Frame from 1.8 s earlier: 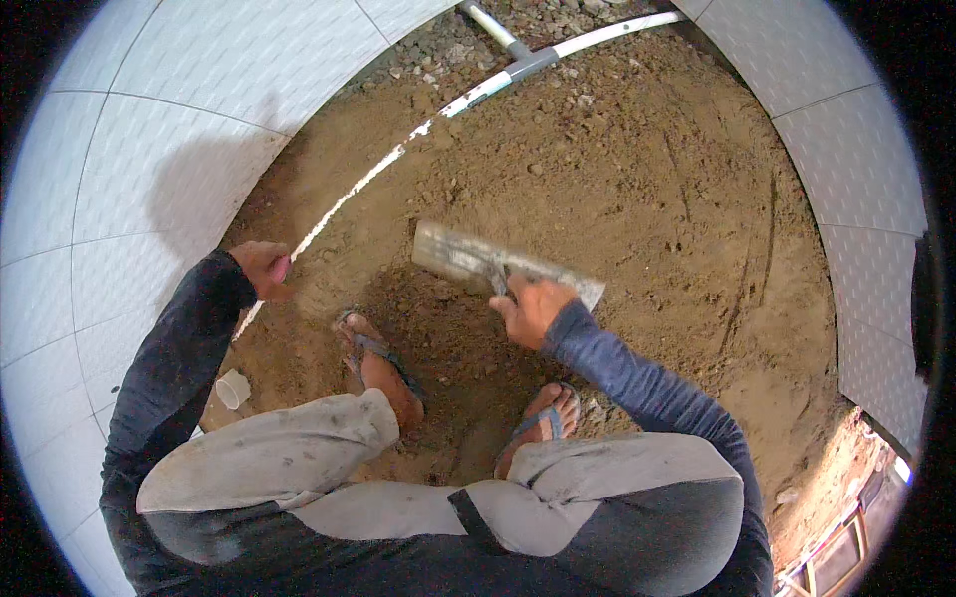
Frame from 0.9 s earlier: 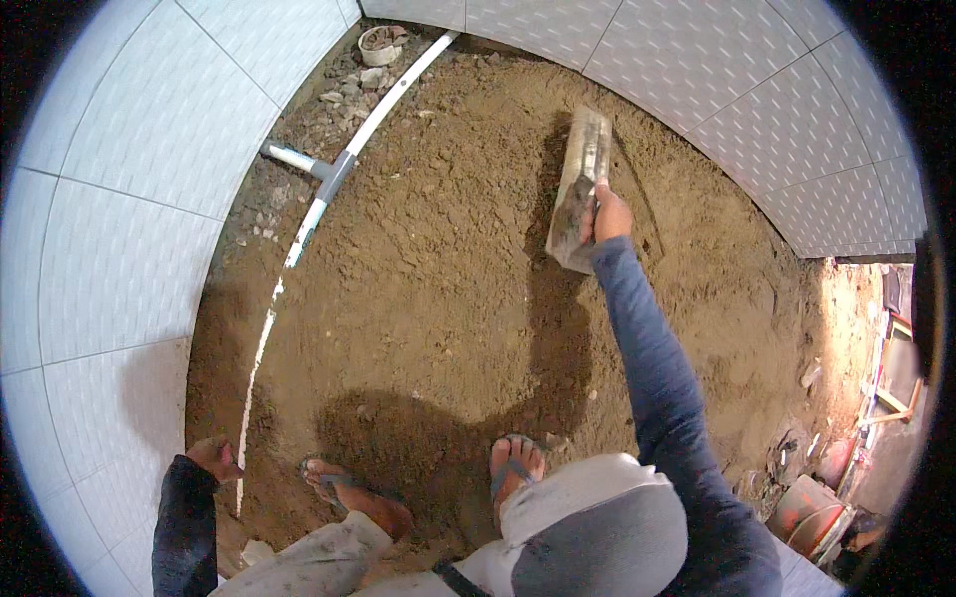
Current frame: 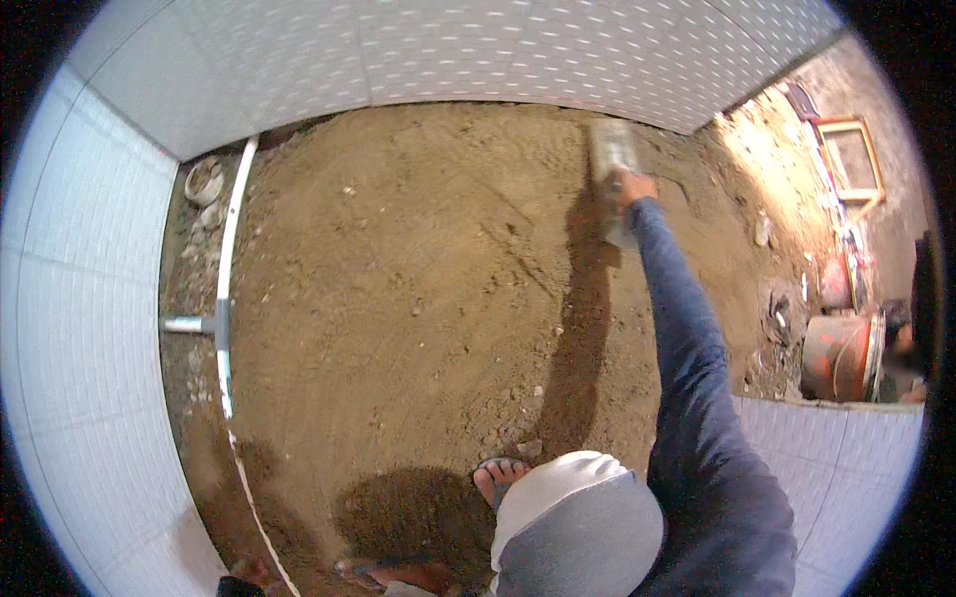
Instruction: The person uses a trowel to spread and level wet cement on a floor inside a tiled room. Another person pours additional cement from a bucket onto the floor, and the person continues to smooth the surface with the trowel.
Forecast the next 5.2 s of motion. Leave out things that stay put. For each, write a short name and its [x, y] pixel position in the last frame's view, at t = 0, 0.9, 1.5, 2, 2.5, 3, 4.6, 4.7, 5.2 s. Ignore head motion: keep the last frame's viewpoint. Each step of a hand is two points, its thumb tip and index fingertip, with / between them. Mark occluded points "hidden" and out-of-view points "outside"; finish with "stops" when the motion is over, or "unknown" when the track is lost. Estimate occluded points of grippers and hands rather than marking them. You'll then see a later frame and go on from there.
rectangular metal trowel: [615, 179] [533, 279] [567, 246] [616, 271] [568, 342] [409, 472] [369, 452] [389, 490] [426, 521]
pink and green tape measure: [250, 561] [224, 543] [133, 514] [152, 436] [232, 330] [186, 388] [162, 428] [160, 396] [163, 407]
left hand: [274, 566]/[259, 567] [232, 544]/[228, 543] [148, 523]/[136, 511] [155, 418]/[156, 418] [237, 328]/[237, 311] [193, 379]/[193, 378] [171, 423]/[172, 414] [165, 390]/[168, 396] [171, 387]/[170, 393]
right hand: [613, 177]/[614, 180] [553, 286]/[557, 292] [589, 267]/[577, 247] [619, 304]/[630, 285] [554, 378]/[579, 365] [413, 497]/[440, 484] [381, 469]/[402, 450] [409, 515]/[419, 486] [456, 546]/[460, 528]

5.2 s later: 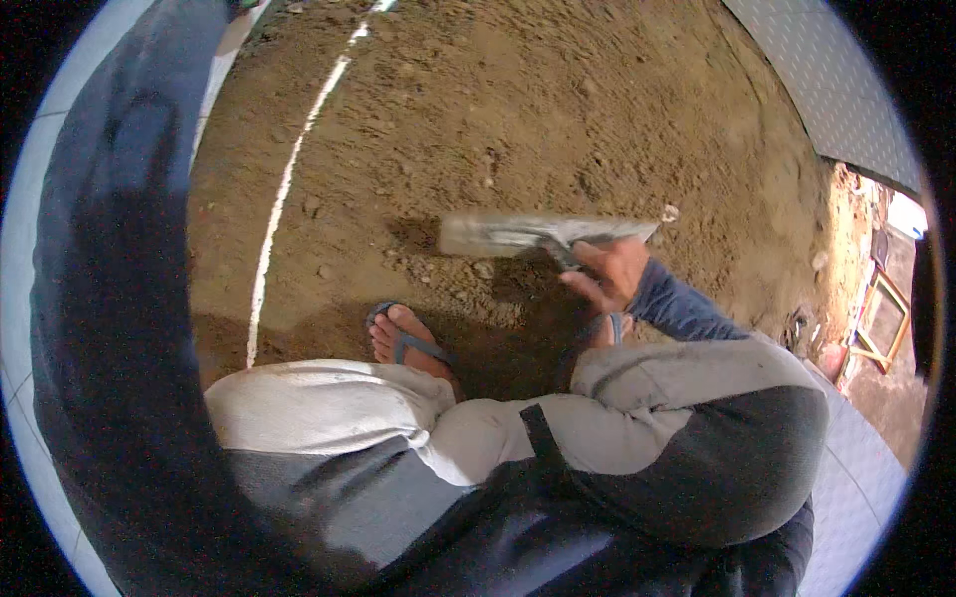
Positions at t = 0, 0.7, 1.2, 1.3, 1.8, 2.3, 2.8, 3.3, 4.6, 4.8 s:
rectangular metal trowel: [547, 236] [704, 287] [717, 279] [737, 290] [778, 313] [737, 275] [719, 199] [744, 182] [632, 82] [639, 75]
pink and green tape measure: [262, 6] [245, 32] [268, 1] outside [234, 24] [249, 14] [278, 3] [461, 26] [483, 16] outside
left hand: outside [283, 2]/[271, 10] outside outside outside/[266, 0] outside/[264, 6] [293, 1]/outside [449, 44]/[454, 18] [505, 33]/[490, 12] outside
right hand: [571, 280]/[579, 263] [708, 288]/[699, 299] [697, 284]/[699, 289] [722, 286]/[722, 293] [772, 324]/[751, 325] [736, 283]/[727, 292] [723, 201]/[725, 213] [758, 183]/[755, 197] [640, 116]/[649, 134] [650, 88]/[656, 100]

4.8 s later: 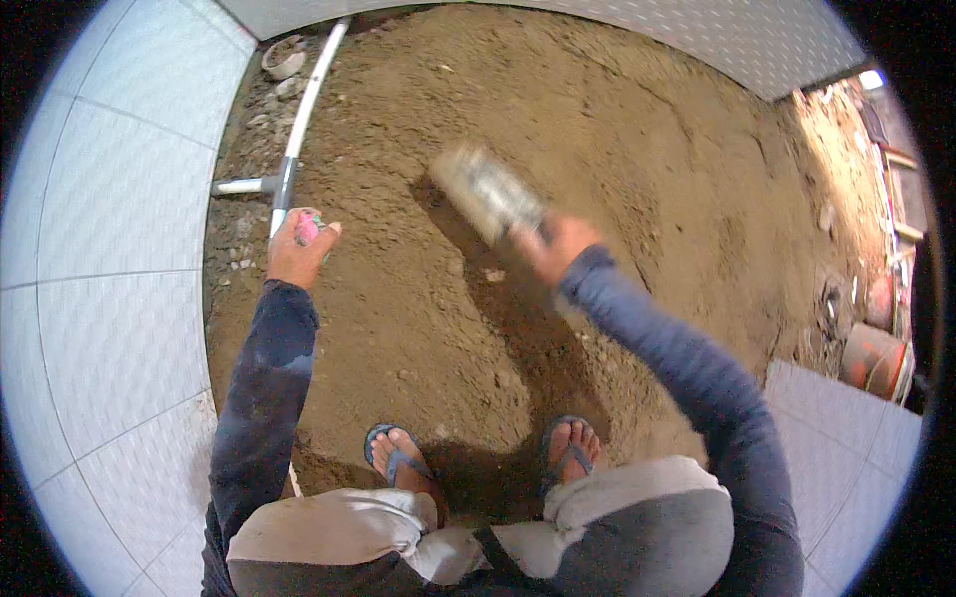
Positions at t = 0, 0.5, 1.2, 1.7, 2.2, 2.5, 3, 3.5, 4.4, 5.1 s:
rectangular metal trowel: [505, 216] [444, 116] [593, 86] [665, 103] [693, 149] [721, 94] [720, 111] [706, 96] [629, 56] [552, 65]
pink and green tape measure: [308, 228] [339, 217] [346, 206] [334, 211] [421, 120] [462, 66] stops
left hand: [334, 227]/[314, 220] [360, 208]/[331, 190] [367, 201]/[338, 182] [352, 203]/[325, 187] [443, 121]/[419, 99] [476, 69]/[450, 54] [480, 71]/[457, 55] stops
right hand: [517, 232]/[542, 224] [447, 120]/[477, 119] [596, 79]/[617, 100] [663, 98]/[679, 124] [702, 140]/[697, 160] [741, 85]/[731, 86] [733, 103]/[723, 106] [714, 88]/[704, 88] [637, 42]/[621, 43] [577, 88]/[586, 98]

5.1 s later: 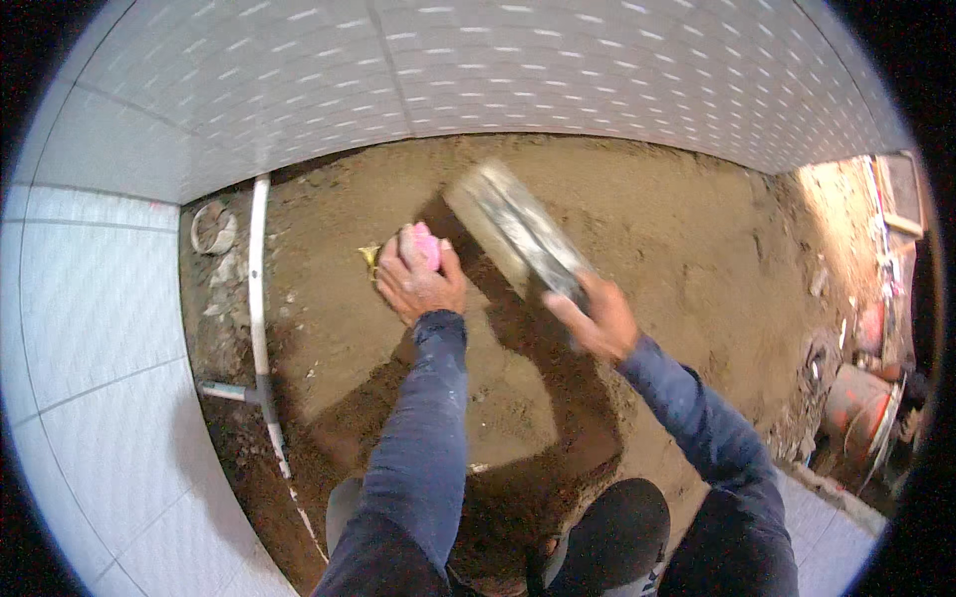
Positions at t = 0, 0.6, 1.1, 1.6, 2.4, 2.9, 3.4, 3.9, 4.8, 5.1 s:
rectangular metal trowel: [526, 246] [738, 257] [759, 241] [764, 224] [750, 204] [774, 227] [743, 266] [752, 390] [761, 379] [670, 336]
pink and green tape measure: [424, 248] [415, 246] [439, 244] [420, 246] [425, 245] [412, 246] [415, 244] [412, 238] [415, 236] [408, 233]
left hand: [442, 244]/[408, 226] [432, 241]/[400, 227] [456, 238]/[428, 222] [435, 241]/[406, 226] [438, 242]/[412, 226] [428, 242]/[400, 228] [432, 235]/[404, 222] [434, 229]/[405, 215] [433, 229]/[404, 215] [427, 228]/[394, 215]
right hand: [556, 298]/[566, 285] [749, 262]/[742, 269] [784, 231]/[776, 244] [788, 228]/[775, 231] [779, 218]/[767, 215] [792, 230]/[780, 240] [760, 275]/[761, 292] [754, 392]/[750, 409] [773, 377]/[767, 390] [674, 348]/[679, 351]

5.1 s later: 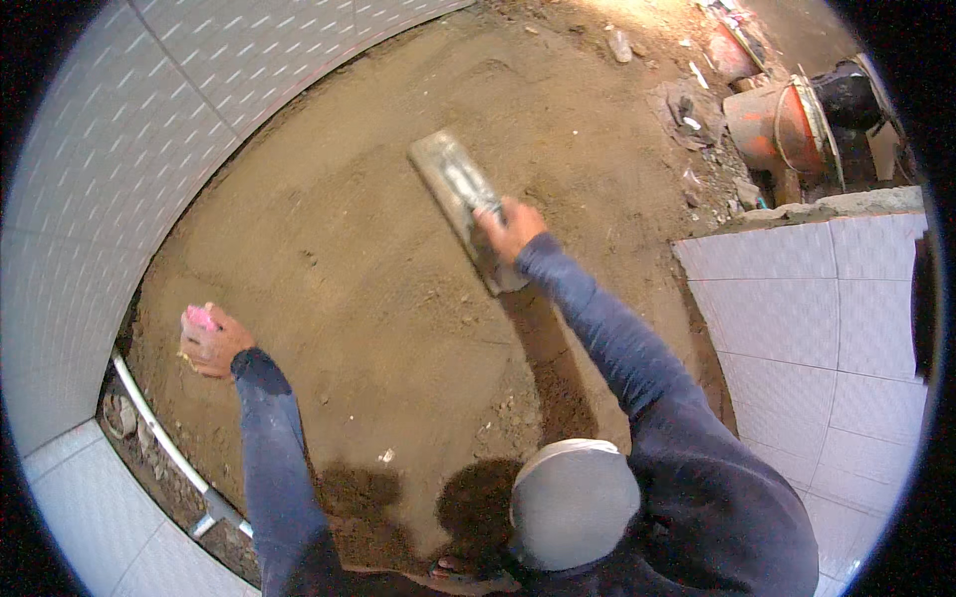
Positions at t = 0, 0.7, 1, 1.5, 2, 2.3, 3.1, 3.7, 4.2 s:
rectangular metal trowel: [471, 209] [403, 305] [341, 354] [363, 477] [449, 458] [520, 368] [466, 524] [566, 352] [534, 417]
pink and green tape measure: [200, 319] [200, 403] [260, 512] [249, 533] [245, 558] [220, 540] [171, 519] [139, 501] hidden
left hand: [207, 306]/[184, 316] [215, 394]/[185, 387] [259, 505]/[240, 500] [229, 539]/[230, 518] [225, 563]/[223, 541] [199, 550]/[199, 524] [81, 479]/[88, 482] [118, 475]/[128, 478] [137, 536]/[148, 539]
right hand: [479, 217]/[499, 213] [420, 318]/[448, 295] [359, 357]/[387, 329] [375, 491]/[389, 460] [468, 469]/[482, 440] [538, 384]/[554, 367] [477, 539]/[480, 513] [581, 355]/[591, 341] [550, 431]/[547, 417]

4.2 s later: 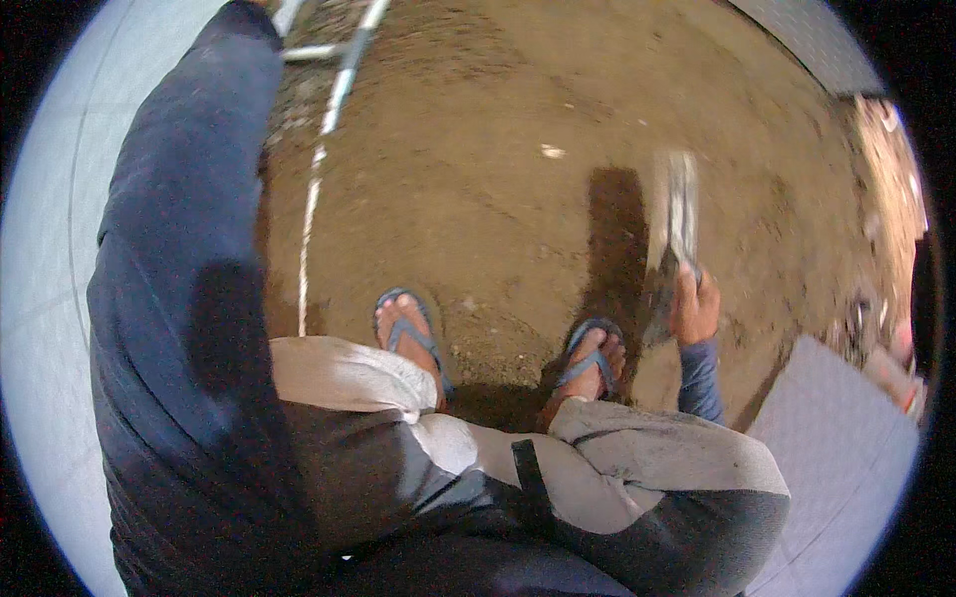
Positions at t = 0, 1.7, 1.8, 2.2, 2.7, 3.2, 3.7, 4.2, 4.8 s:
rectangular metal trowel: [675, 246] [472, 129] [458, 130] [414, 151] [576, 51] [714, 552] [781, 586] hidden hidden
pink and green tape measure: hidden [316, 24] [319, 22] outside [313, 3] [165, 133] [71, 400] [179, 572] hidden
left hand: outside [299, 14]/[304, 26] [298, 14]/[302, 26] outside outside [248, 503]/[246, 489] [71, 382]/[76, 372] [142, 525]/[162, 524] unknown
right hand: [680, 264]/[672, 267] [467, 126]/[475, 150] [456, 124]/[463, 150] [395, 162]/[419, 177] [566, 41]/[575, 70] [701, 562]/[716, 549] outside unknown

